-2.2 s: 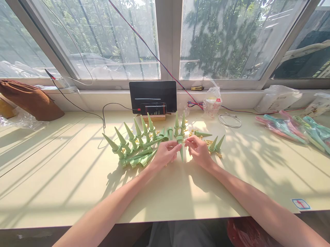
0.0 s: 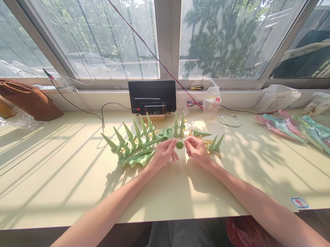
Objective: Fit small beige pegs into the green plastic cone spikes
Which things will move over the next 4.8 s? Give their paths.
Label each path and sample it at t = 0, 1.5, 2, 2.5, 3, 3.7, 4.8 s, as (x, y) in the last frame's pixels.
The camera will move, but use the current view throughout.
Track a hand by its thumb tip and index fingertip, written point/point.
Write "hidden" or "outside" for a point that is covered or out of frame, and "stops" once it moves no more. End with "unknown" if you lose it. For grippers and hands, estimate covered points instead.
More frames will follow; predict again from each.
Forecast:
left hand: (177, 140)/(181, 144) (181, 144)/(179, 140) (178, 139)/(177, 154) (180, 142)/(179, 154) (185, 151)/(180, 153) (184, 151)/(182, 148) (180, 149)/(182, 147)

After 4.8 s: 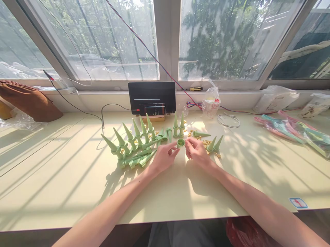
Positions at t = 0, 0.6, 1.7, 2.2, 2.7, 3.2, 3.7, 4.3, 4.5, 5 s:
left hand: (179, 149)/(182, 148) (173, 147)/(183, 140) (179, 146)/(179, 145) (178, 148)/(178, 150) (178, 149)/(181, 152) (181, 150)/(180, 153) (181, 148)/(179, 156) (182, 148)/(178, 156) (182, 148)/(178, 156) (181, 147)/(178, 153)

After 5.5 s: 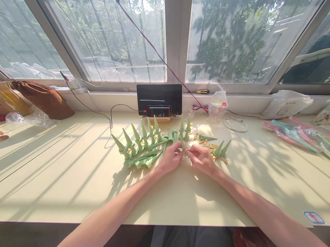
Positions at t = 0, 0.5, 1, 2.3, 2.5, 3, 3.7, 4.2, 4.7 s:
green plastic cone spike: (184, 146) (184, 146) (183, 146) (180, 153) stops
left hand: (187, 151)/(187, 151) (186, 151)/(186, 152) (185, 149)/(185, 149) (183, 147)/(179, 155) (190, 156)/(182, 165) (193, 163)/(184, 170) (179, 140)/(180, 151) (176, 137)/(177, 147) (177, 138)/(178, 148)
right hand: (187, 153)/(191, 158) (187, 152)/(192, 158) (186, 151)/(187, 152) (199, 142)/(198, 137) (202, 145)/(198, 139) (199, 147)/(196, 144) (189, 149)/(187, 148) (178, 171)/(171, 169) (176, 175)/(169, 173)

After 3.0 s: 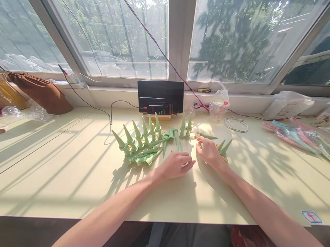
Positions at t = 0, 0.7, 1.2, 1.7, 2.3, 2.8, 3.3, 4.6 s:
small beige peg: hidden hidden hidden hidden hidden (198, 145) (194, 147) (191, 147)
left hand: (193, 161)/(184, 168) (180, 138)/(180, 149) (177, 135)/(178, 145) (177, 135)/(178, 146) (181, 140)/(180, 148) (182, 141)/(179, 150) unknown
right hand: (199, 145)/(196, 143) (190, 148)/(187, 146) (178, 169)/(171, 167) (176, 173)/(169, 171) (203, 142)/(202, 136) (203, 144)/(199, 139) (199, 146)/(196, 142) (190, 146)/(192, 148)

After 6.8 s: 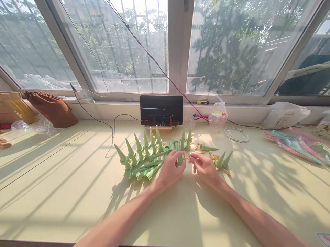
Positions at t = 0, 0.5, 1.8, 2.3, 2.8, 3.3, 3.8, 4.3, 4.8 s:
left hand: (185, 160)/(186, 156) (184, 160)/(186, 155) (186, 160)/(182, 148) (186, 160)/(183, 148) (186, 160)/(183, 149) (186, 161)/(184, 150) stops
right hand: (191, 158)/(189, 160) (193, 156)/(191, 159) (190, 160)/(191, 159) (190, 161)/(190, 160) (190, 161)/(190, 160) (190, 160)/(190, 161) (191, 157)/(195, 168) stops

